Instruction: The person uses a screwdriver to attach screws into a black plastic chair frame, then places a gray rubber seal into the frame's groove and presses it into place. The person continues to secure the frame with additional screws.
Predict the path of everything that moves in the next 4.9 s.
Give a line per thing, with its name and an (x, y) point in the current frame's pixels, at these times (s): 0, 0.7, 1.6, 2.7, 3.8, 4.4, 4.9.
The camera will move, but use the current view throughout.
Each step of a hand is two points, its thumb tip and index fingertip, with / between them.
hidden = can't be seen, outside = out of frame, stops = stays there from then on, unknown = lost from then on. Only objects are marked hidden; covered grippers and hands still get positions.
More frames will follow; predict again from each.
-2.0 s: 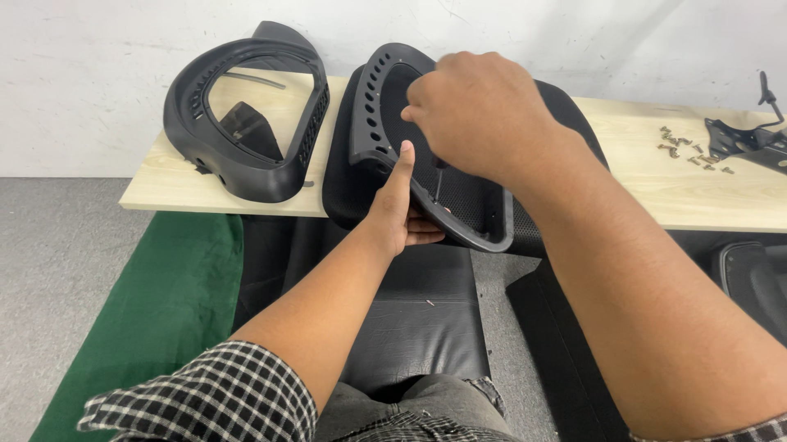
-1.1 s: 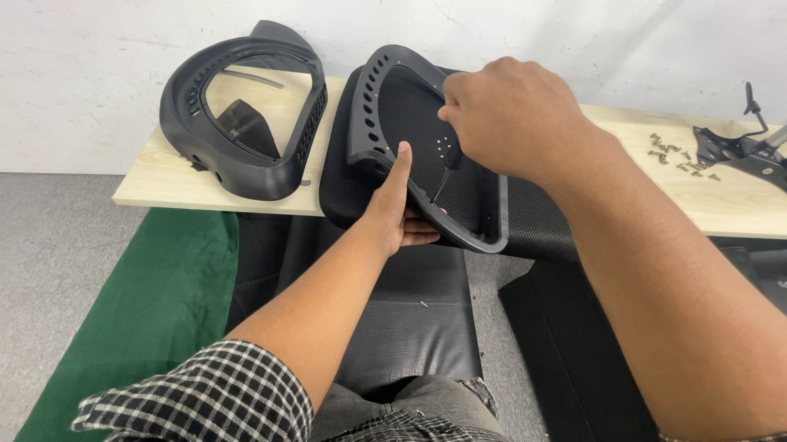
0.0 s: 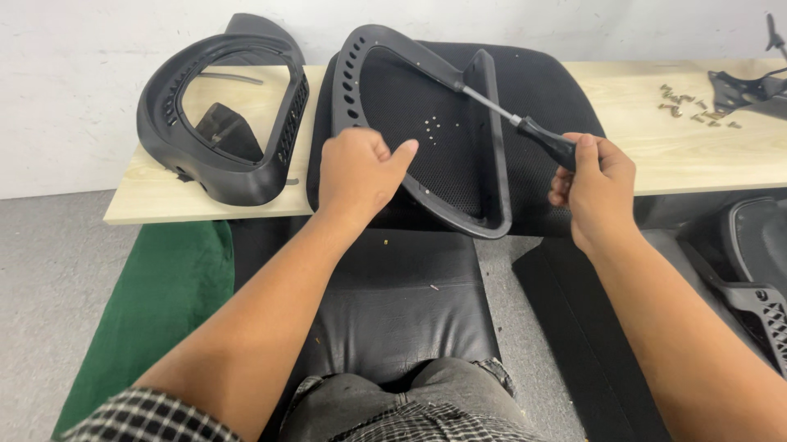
black-handled screwdriver: (529, 126) (516, 127) (507, 124) stops
left hand: (413, 146)/(383, 179) (428, 148)/(427, 132) (428, 142)/(422, 137) (421, 140)/(421, 141) (423, 143)/(420, 146) (424, 139)/(418, 144) (425, 148)/(418, 157)
right hand: (585, 134)/(563, 140) (511, 140)/(530, 135) (501, 136)/(520, 135) stops

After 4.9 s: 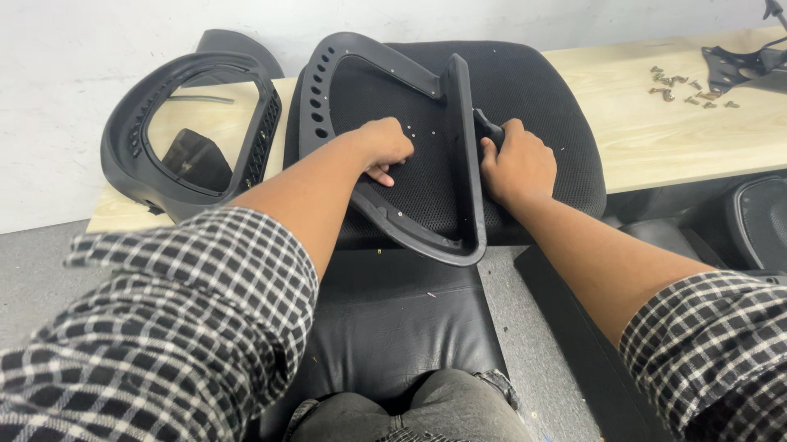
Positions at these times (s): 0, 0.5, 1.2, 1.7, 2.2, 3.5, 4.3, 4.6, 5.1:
black-handled screwdriver: (488, 128) (496, 142) (546, 128) (525, 98) (474, 153) (499, 112) (498, 127) (486, 139) (493, 148)
small metal screw: hidden hidden hidden (328, 177) hidden (312, 147) (331, 169) (332, 172) (341, 174)
left hand: (406, 155)/(400, 165) (398, 147)/(383, 150) (387, 127)/(382, 132) (332, 181)/(318, 176) (317, 169)/(319, 163) (296, 150)/(308, 134) (321, 170)/(328, 159) (322, 172)/(328, 163) (330, 178)/(334, 169)
right hand: (486, 141)/(506, 135) (494, 153)/(508, 148) (557, 128)/(571, 111) (547, 99)/(568, 63) (493, 165)/(517, 129) (609, 94)/(599, 89) (584, 90)/(582, 82) (565, 116)/(557, 99) (588, 119)/(563, 111)

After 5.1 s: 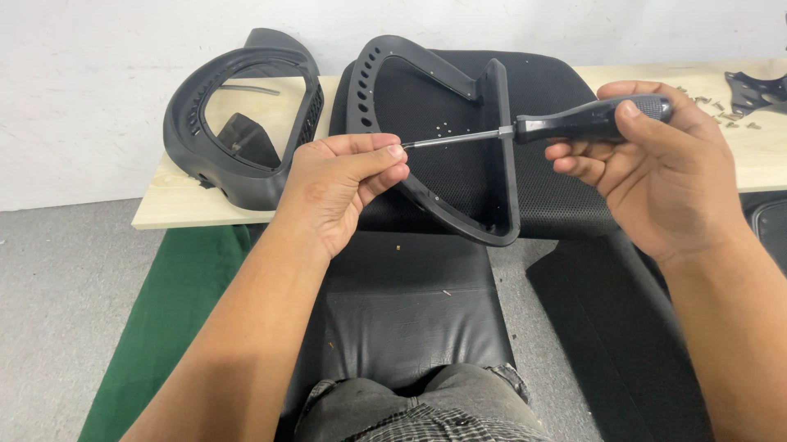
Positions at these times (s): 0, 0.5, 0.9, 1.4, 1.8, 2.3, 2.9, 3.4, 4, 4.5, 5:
black plastic chair armrest frame: (434, 139) (434, 139) (434, 139) (434, 139) (434, 139) (434, 139) (432, 132) (419, 132) (412, 135) stops
black-handled screwdriver: (541, 128) (541, 125) (543, 125) (539, 131) (545, 129) (559, 123) (583, 133) (584, 136) (552, 177) (538, 187) (532, 189)
small metal screw: (402, 146) (402, 145) (405, 149) (405, 154) (421, 148) (431, 133) (462, 141) (461, 152) (457, 212) (453, 225) (453, 225)
left hand: (393, 148)/(395, 143) (393, 149)/(394, 143) (396, 151)/(397, 145) (397, 156)/(398, 150) (413, 146)/(414, 142) (398, 109)/(393, 125) (440, 182)/(441, 198) (422, 184)/(439, 204) (425, 188)/(456, 221) (418, 189)/(455, 222) (416, 188)/(456, 222)
right hand: (628, 102)/(606, 96) (632, 101)/(613, 93) (641, 88)/(598, 110) (609, 104)/(592, 104) (613, 106)/(597, 106) (636, 103)/(616, 107) (644, 115)/(647, 107) (635, 119)/(638, 115) (563, 170)/(580, 147) (543, 183)/(560, 160) (533, 188)/(552, 161)

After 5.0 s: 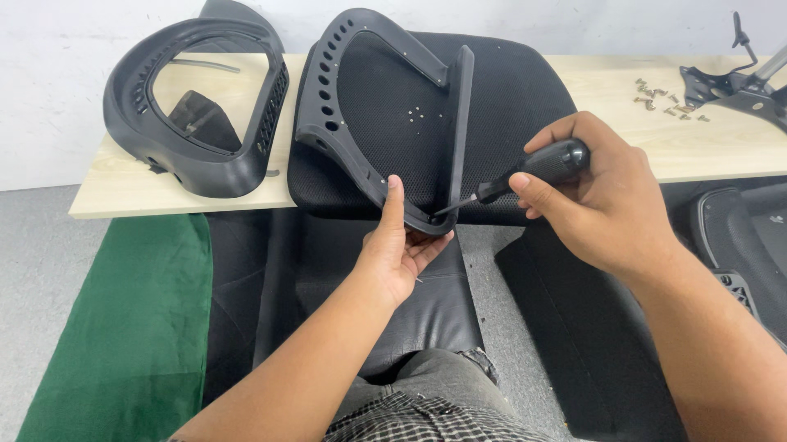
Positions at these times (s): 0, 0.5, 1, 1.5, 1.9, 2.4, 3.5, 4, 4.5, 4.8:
black-handled screwdriver: (514, 180) (504, 179) (499, 174) (497, 173) (485, 180) (495, 178) (488, 175) (479, 172) (469, 181) (471, 174)
left hand: (394, 178)/(433, 213) (402, 182)/(432, 213) (410, 189)/(436, 218) (421, 188)/(438, 215) (395, 183)/(436, 218) (392, 182)/(435, 220) (386, 183)/(436, 225) (385, 182)/(434, 224) (393, 182)/(431, 224) (392, 182)/(429, 225)
right hand: (516, 180)/(535, 153) (505, 175)/(523, 153) (535, 177)/(508, 149) (518, 155)/(517, 142) (500, 139)/(520, 148) (527, 144)/(527, 141) (526, 159)/(516, 126) (512, 152)/(493, 135) (480, 153)/(496, 144) (490, 148)/(484, 145)

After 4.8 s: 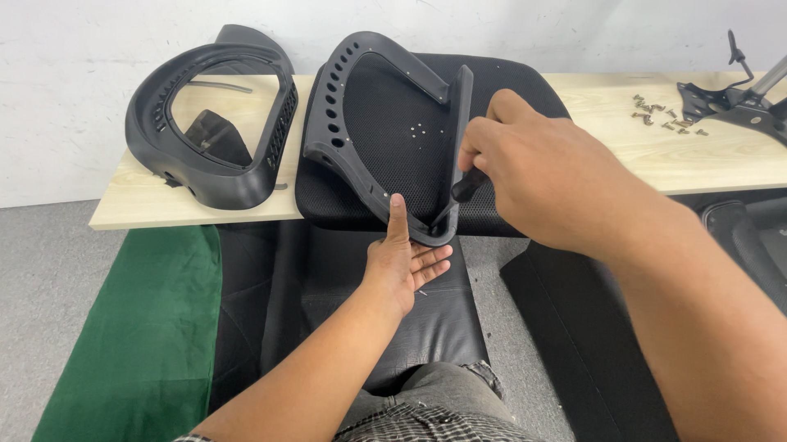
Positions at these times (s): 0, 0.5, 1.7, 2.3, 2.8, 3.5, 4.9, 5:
black-handled screwdriver: (469, 184) (469, 192) (455, 191) (463, 190) (457, 191) (443, 198) (496, 174) (497, 173)
left hand: (396, 194)/(432, 235) (395, 194)/(431, 235) (394, 195)/(430, 234) (394, 194)/(430, 235) (393, 195)/(429, 235) (396, 196)/(432, 235) (407, 205)/(394, 225) (403, 198)/(368, 202)
right hand: (486, 160)/(480, 158) (485, 161)/(494, 154) (463, 161)/(474, 167) (484, 169)/(485, 170) (467, 165)/(485, 174) (466, 181)/(445, 187) (520, 167)/(526, 165) (529, 167)/(532, 171)

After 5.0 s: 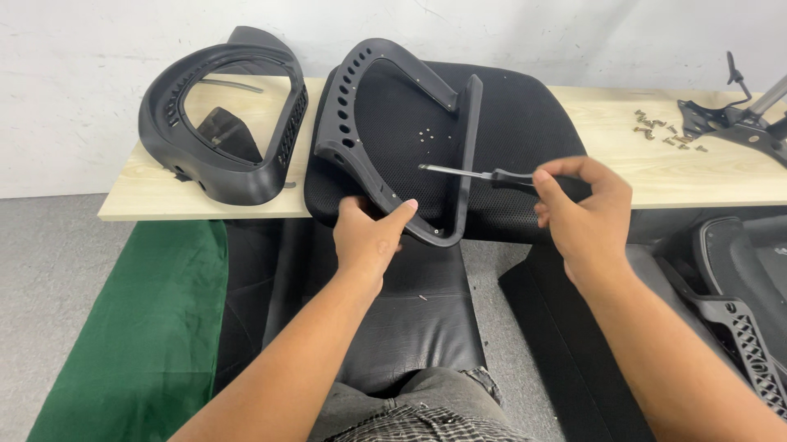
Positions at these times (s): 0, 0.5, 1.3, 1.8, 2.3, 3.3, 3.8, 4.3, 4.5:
black plastic chair armrest frame: (400, 141) (401, 144) (404, 149) (398, 143) (423, 97) (392, 134) stops
black-handled screwdriver: (507, 178) (536, 169) (500, 173) (504, 153) (504, 153) (504, 153) (503, 161) (474, 136) (480, 151)
left hand: (412, 200)/(377, 203) (392, 177)/(377, 195) (381, 187)/(363, 190) (357, 184)/(376, 195) (388, 166)/(415, 179) (414, 164)/(422, 184) (414, 173)/(394, 206) (497, 119)/(472, 115) (469, 105)/(463, 126)
right hand: (538, 174)/(540, 177) (571, 181)/(572, 180) (488, 231)/(484, 196) (478, 198)/(477, 181) (451, 179)/(449, 162) (446, 196)/(447, 175) (525, 209)/(493, 187) (473, 169)/(477, 112) (469, 176)/(483, 126)

